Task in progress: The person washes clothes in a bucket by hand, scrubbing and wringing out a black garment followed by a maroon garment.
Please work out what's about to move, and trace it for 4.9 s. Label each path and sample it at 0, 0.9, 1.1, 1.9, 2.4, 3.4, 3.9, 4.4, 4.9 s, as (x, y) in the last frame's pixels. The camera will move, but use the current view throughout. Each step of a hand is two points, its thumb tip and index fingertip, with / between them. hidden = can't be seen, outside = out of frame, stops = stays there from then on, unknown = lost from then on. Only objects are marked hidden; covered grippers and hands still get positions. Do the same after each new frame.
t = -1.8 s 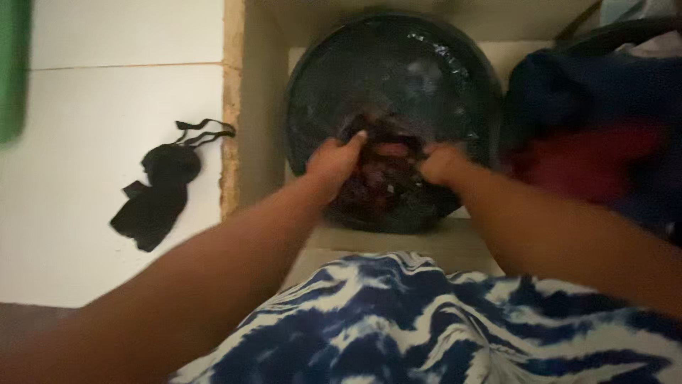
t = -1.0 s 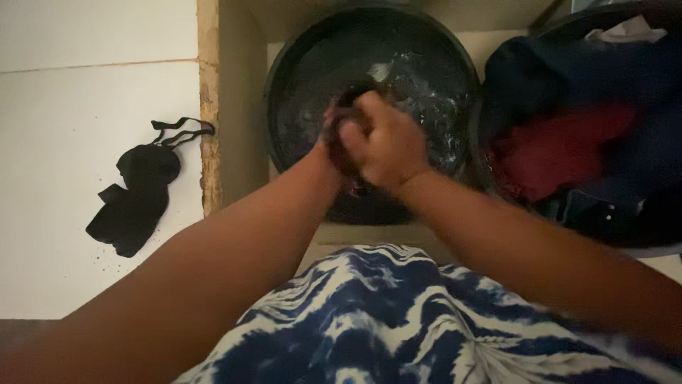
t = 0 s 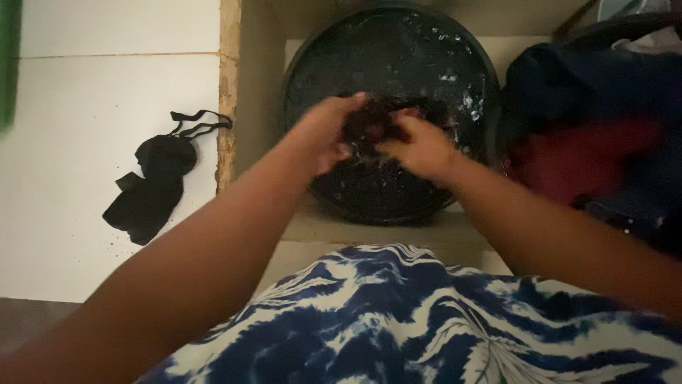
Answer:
black garment with red pattern: (378, 126) (369, 132) (366, 122) (375, 127) (369, 135) (369, 129) (379, 136) (370, 142) (343, 152)
left hand: (357, 100)/(356, 109) (348, 109)/(340, 118) (375, 119)/(373, 125) (330, 121)/(329, 140) (354, 136)/(307, 118) (350, 90)/(364, 106) (366, 148)/(357, 152) (353, 92)/(366, 121) (354, 84)/(369, 104)
right hand: (373, 150)/(385, 123) (388, 104)/(382, 107) (402, 40)/(383, 70) (454, 107)/(456, 93) (400, 159)/(416, 144) (369, 120)/(383, 126) (405, 154)/(408, 107) (386, 153)/(381, 123) (331, 135)/(350, 147)

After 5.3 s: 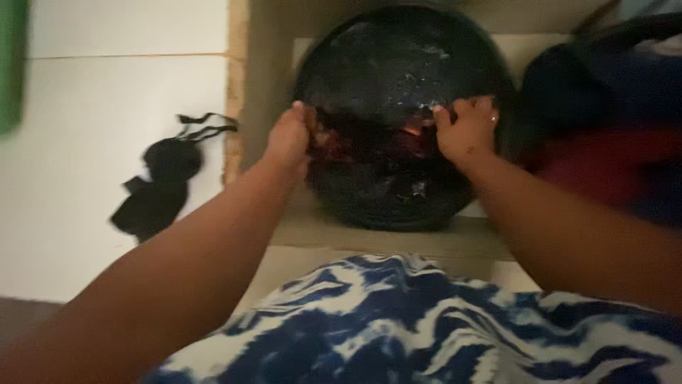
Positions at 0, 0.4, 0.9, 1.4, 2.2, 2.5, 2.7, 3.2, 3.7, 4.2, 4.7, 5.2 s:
black garment with red pattern: (373, 141) (391, 151) (334, 160) (373, 131) (324, 99) (361, 127) (354, 120) (351, 129) (386, 145) (363, 143) (349, 127) (388, 136)
left hand: (304, 104)/(318, 115) (385, 139)/(347, 133) (344, 69)/(349, 93) (323, 80)/(311, 101) outside/(326, 16) (335, 85)/(331, 94) (368, 98)/(364, 110) (357, 98)/(358, 106) (353, 137)/(315, 116) (357, 111)/(338, 110) (364, 82)/(373, 95) (352, 104)/(342, 113)
right hand: (436, 113)/(454, 113) (409, 157)/(429, 139) (316, 127)/(323, 122) (428, 118)/(435, 126) (394, 166)/(402, 131) (404, 129)/(400, 99) (368, 91)/(347, 69) (345, 122)/(375, 102) (430, 157)/(440, 115) (373, 130)/(369, 114) (328, 126)/(364, 96) (411, 128)/(440, 131)

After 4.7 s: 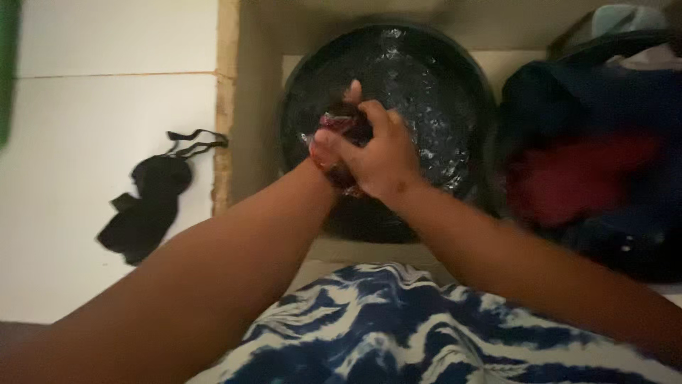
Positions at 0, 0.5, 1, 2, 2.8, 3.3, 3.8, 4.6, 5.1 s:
black garment with red pattern: (343, 139) (382, 146) (383, 162) (368, 153) (367, 167) (350, 138) (380, 146) (352, 125) (326, 149)
left hand: (357, 95)/(366, 107) (346, 117)/(336, 125) (353, 148)/(323, 143) (337, 106)/(362, 120) (347, 163)/(328, 148) (337, 114)/(365, 132) (353, 113)/(347, 135) (319, 85)/(322, 94) (329, 93)/(357, 104)
right hand: (322, 138)/(357, 109) (404, 138)/(432, 140) (412, 147)/(413, 149) (375, 102)/(385, 102) (402, 171)/(404, 140) (330, 140)/(350, 117) (398, 101)/(419, 113) (385, 163)/(405, 122) (298, 170)/(325, 161)

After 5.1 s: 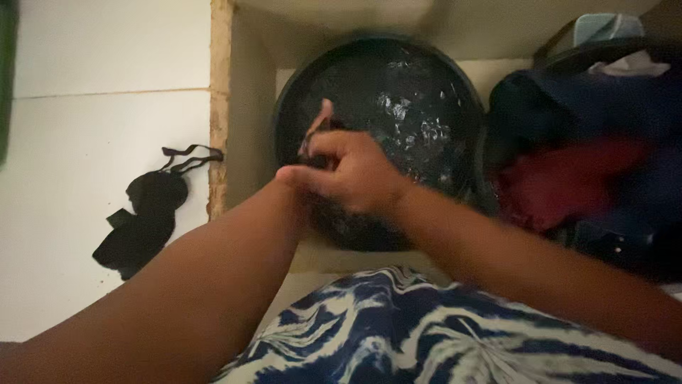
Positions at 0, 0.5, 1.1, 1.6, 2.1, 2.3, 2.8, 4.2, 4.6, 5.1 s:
black garment with red pattern: (320, 160) (364, 149) (353, 153) (364, 159) (346, 155) (326, 153) (375, 162) (339, 154) (373, 160) (380, 167)
left hand: (322, 106)/(351, 116) (336, 126)/(349, 138) (304, 125)/(297, 133) (323, 136)/(325, 149) (335, 119)/(360, 124) (334, 106)/(353, 112) (282, 132)/(287, 141) (369, 144)/(364, 138) (312, 135)/(316, 155) (379, 191)/(351, 136)
right hand: (290, 182)/(317, 173) (389, 113)/(402, 135) (377, 131)/(389, 122) (397, 195)/(394, 144) (345, 120)/(335, 111) (312, 139)/(332, 111) (425, 112)/(450, 107) (326, 144)/(362, 125) (423, 151)/(451, 123) (412, 159)/(400, 151)

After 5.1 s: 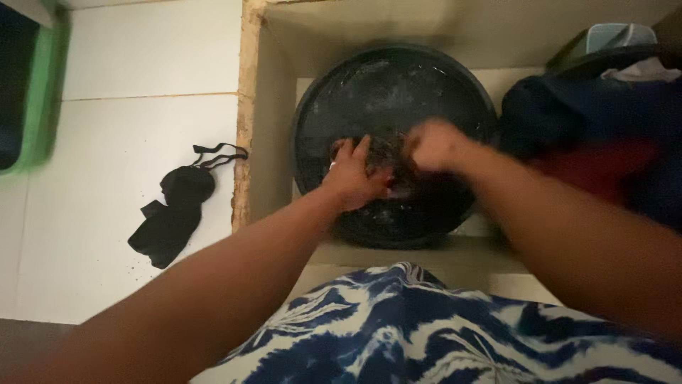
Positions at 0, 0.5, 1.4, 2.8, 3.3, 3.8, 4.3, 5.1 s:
black garment with red pattern: (390, 166) (443, 124) (425, 133) (418, 112) (412, 152) (413, 153) (406, 137) (477, 225)
left hand: (388, 188)/(362, 136) (399, 167)/(393, 147) (413, 103)/(410, 67) (369, 60)/(377, 64) (371, 92)/(367, 87) (366, 87)/(360, 85) (364, 62)/(359, 60) (482, 199)/(498, 194)
right hand: (421, 158)/(409, 152) (512, 98)/(474, 75) (373, 171)/(376, 154) (445, 98)/(470, 31) (441, 138)/(433, 105) (443, 160)/(431, 110) (452, 122)/(438, 97) (421, 95)/(396, 114)

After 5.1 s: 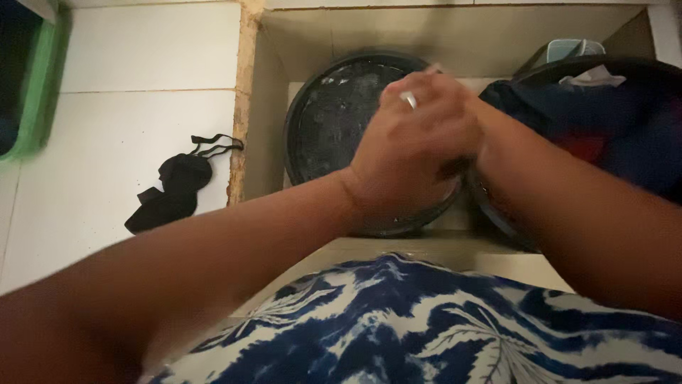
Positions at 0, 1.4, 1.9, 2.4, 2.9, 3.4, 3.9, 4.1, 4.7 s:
black garment with red pattern: (454, 166) (407, 181) (287, 166) (149, 150) (129, 179) (121, 192) stops
maroon garment: (578, 147) (578, 147) (578, 147) (531, 174) (517, 184) (514, 144) (376, 159) (367, 166) (378, 142)
left hand: (459, 156)/(470, 146) (430, 237)/(435, 239) (381, 209)/(382, 207) (84, 137)/(89, 132) (90, 194)/(85, 198) (147, 125)/(139, 118) (365, 162)/(356, 121) (352, 174)/(344, 150) (346, 173)/(341, 136)
right hand: (408, 83)/(387, 102) (364, 160)/(374, 167) (379, 147)/(379, 147) (514, 205)/(503, 154) (531, 201)/(509, 155) (545, 151)/(549, 119) (398, 163)/(390, 140) (390, 158)/(381, 142) (436, 147)/(442, 113)

